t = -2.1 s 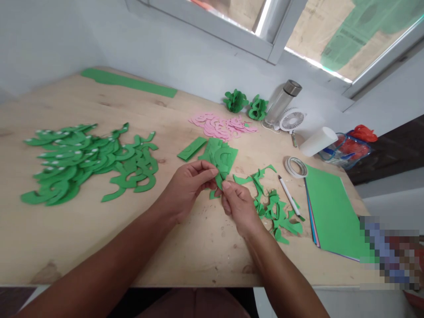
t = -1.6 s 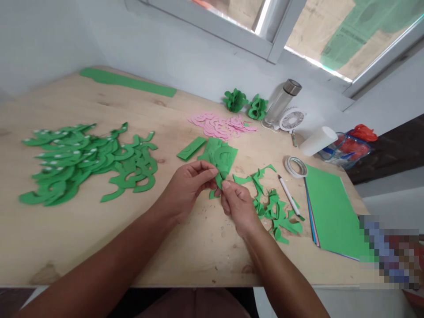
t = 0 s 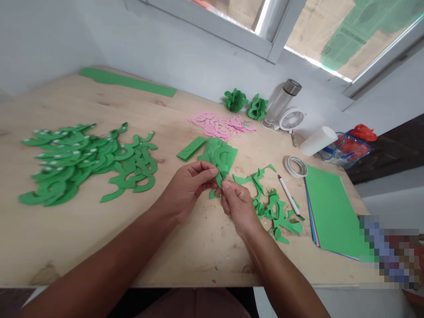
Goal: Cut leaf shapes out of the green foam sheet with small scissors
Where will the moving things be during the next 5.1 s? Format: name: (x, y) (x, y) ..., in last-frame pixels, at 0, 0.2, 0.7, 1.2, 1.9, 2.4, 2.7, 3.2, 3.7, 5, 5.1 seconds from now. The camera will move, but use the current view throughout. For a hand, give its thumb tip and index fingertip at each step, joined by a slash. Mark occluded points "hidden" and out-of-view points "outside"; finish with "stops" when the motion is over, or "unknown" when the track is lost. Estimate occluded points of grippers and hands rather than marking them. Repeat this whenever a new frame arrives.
small dark scissors: (223, 180) (223, 180) (222, 180) (222, 181) (222, 181) (225, 180) (240, 177) (242, 181) (240, 180) stops
green foam piece with curved leaf shape: (221, 165) (221, 165) (221, 165) (221, 166) (221, 166) (220, 166) (220, 169) (226, 177) (228, 172) stops
left hand: (226, 171)/(216, 176) (226, 171)/(216, 175) (225, 171)/(216, 176) (224, 172)/(217, 176) (223, 170)/(216, 175) (222, 169)/(213, 173) (223, 172)/(215, 176) (229, 181)/(222, 180) (227, 183)/(220, 182) stops
right hand: (223, 179)/(216, 197) (224, 178)/(216, 198) (224, 178)/(217, 198) (224, 178)/(216, 198) (223, 178)/(216, 197) (225, 176)/(220, 196) (230, 175)/(228, 184) (225, 181)/(229, 186) (224, 181)/(229, 188) (229, 177)/(234, 183) (229, 176)/(232, 183)

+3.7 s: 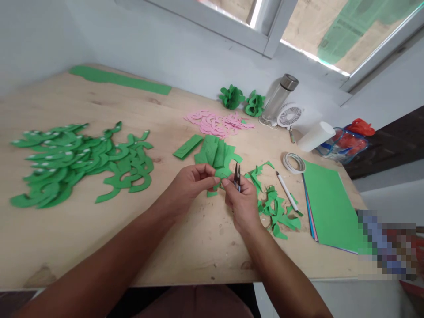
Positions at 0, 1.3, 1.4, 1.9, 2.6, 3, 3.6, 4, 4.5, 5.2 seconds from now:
small dark scissors: (237, 178) (239, 175) (238, 175) (224, 185) (221, 185) (221, 184) stops
left hand: (224, 181)/(217, 180) (224, 180)/(217, 177) (222, 178)/(215, 175) (215, 170)/(207, 170) (214, 170)/(206, 169) (214, 168)/(206, 169) (218, 171)/(209, 171) (221, 172)/(211, 175) stops
right hand: (221, 178)/(226, 186) (225, 175)/(231, 180) (225, 174)/(229, 181) (227, 172)/(216, 190) (220, 173)/(212, 196) (221, 174)/(211, 197) (219, 172)/(212, 197) (221, 172)/(213, 195) stops

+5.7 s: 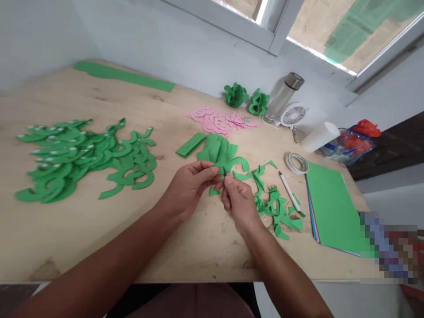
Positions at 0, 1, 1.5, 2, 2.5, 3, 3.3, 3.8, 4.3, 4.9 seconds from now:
small dark scissors: (224, 180) (224, 180) (224, 181) (224, 181) (224, 180) (224, 179) (228, 178) (244, 177) (242, 176) (251, 174)
green foam piece with curved leaf shape: (230, 167) (230, 167) (230, 167) (230, 167) (230, 168) (229, 167) (220, 163) (232, 173) (226, 162) (227, 172)
right hand: (226, 171)/(218, 193) (225, 171)/(218, 192) (225, 172)/(218, 193) (224, 174)/(218, 193) (225, 175)/(218, 193) (224, 174)/(218, 193) (220, 177)/(219, 190) (227, 177)/(234, 182) (228, 176)/(233, 182) (238, 169)/(238, 180)

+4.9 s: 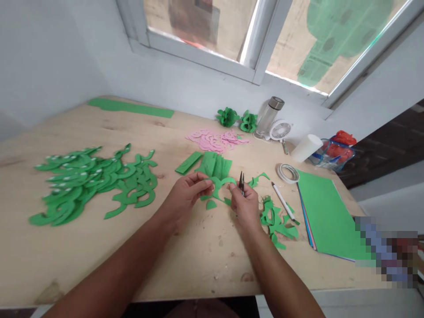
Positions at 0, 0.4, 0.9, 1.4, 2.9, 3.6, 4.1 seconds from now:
small dark scissors: (242, 185) (242, 184) (231, 189) (235, 188) (240, 182) (239, 182) (252, 180)
green foam piece with curved leaf shape: (220, 185) (219, 185) (210, 185) (215, 182) (196, 189) (141, 187) (130, 202)
left hand: (217, 181)/(208, 185) (213, 174)/(207, 178) (209, 176)/(203, 173) (209, 176)/(204, 171) (196, 188)/(198, 177) (160, 195)/(167, 188) (193, 214)/(202, 200)
right hand: (230, 181)/(231, 191) (230, 182)/(231, 189) (217, 188)/(226, 200) (222, 187)/(229, 198) (232, 181)/(231, 189) (230, 182)/(228, 188) (245, 175)/(239, 182)

